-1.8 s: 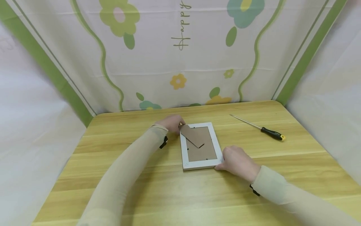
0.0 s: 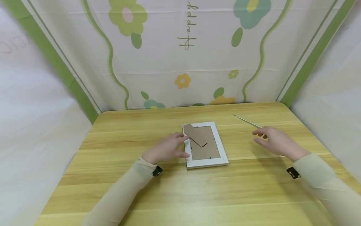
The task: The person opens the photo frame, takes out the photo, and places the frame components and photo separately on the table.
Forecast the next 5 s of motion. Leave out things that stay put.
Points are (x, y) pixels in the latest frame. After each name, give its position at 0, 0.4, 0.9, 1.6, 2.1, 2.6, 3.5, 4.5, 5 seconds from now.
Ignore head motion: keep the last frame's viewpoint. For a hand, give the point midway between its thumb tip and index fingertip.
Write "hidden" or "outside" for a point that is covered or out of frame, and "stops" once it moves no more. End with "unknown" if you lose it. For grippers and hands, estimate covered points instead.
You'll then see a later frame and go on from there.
screwdriver with black and yellow handle: (260, 127) (260, 127) (263, 129) (262, 129) (254, 120) (237, 132) (228, 148) (223, 143) (214, 139)
left hand: (189, 147) (191, 153) stops
right hand: (255, 138) (264, 133) (269, 130) (266, 132) (258, 123) (244, 135) (234, 153) (230, 147) (227, 146)

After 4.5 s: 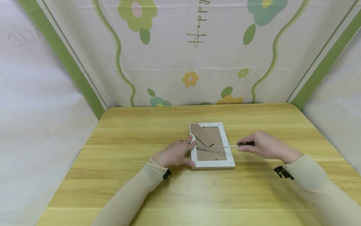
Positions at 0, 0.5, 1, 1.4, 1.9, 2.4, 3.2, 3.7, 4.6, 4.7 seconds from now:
screwdriver with black and yellow handle: (234, 146) (229, 142) (223, 138) (217, 135) (210, 133) (204, 133) (204, 132) (217, 130) (242, 145) (242, 146)
right hand: (239, 149) (236, 148) (231, 144) (225, 139) (218, 135) (207, 130) (207, 128) (224, 131) (246, 148) (246, 149)

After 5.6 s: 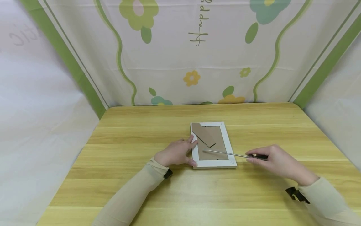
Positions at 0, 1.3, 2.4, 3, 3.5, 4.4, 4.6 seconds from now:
screwdriver with black and yellow handle: (244, 156) (237, 151) (209, 131) (201, 130) (199, 131) stops
right hand: (248, 159) (240, 153) (214, 128) (203, 118) (198, 120) stops

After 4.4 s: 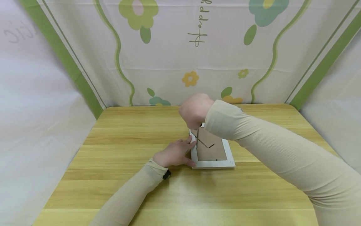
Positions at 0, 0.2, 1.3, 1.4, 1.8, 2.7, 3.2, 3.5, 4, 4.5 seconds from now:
screwdriver with black and yellow handle: (198, 132) (198, 132) (202, 132) (202, 132) (208, 129) (239, 133) (253, 143) (256, 150) (251, 156) (245, 158)
right hand: (196, 122) (196, 122) (203, 123) (204, 124) (211, 125) (245, 138) (259, 146) (263, 154) (257, 159) (252, 161)

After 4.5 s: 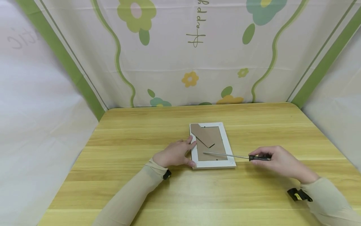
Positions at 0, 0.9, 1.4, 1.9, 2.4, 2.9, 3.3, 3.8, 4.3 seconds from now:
screwdriver with black and yellow handle: (245, 157) (236, 149) (224, 137) (208, 129) (199, 129) (198, 130) (204, 127) (206, 126) hidden
right hand: (252, 160) (242, 152) (229, 140) (215, 126) (199, 118) (197, 118) (208, 124) (210, 125) unknown

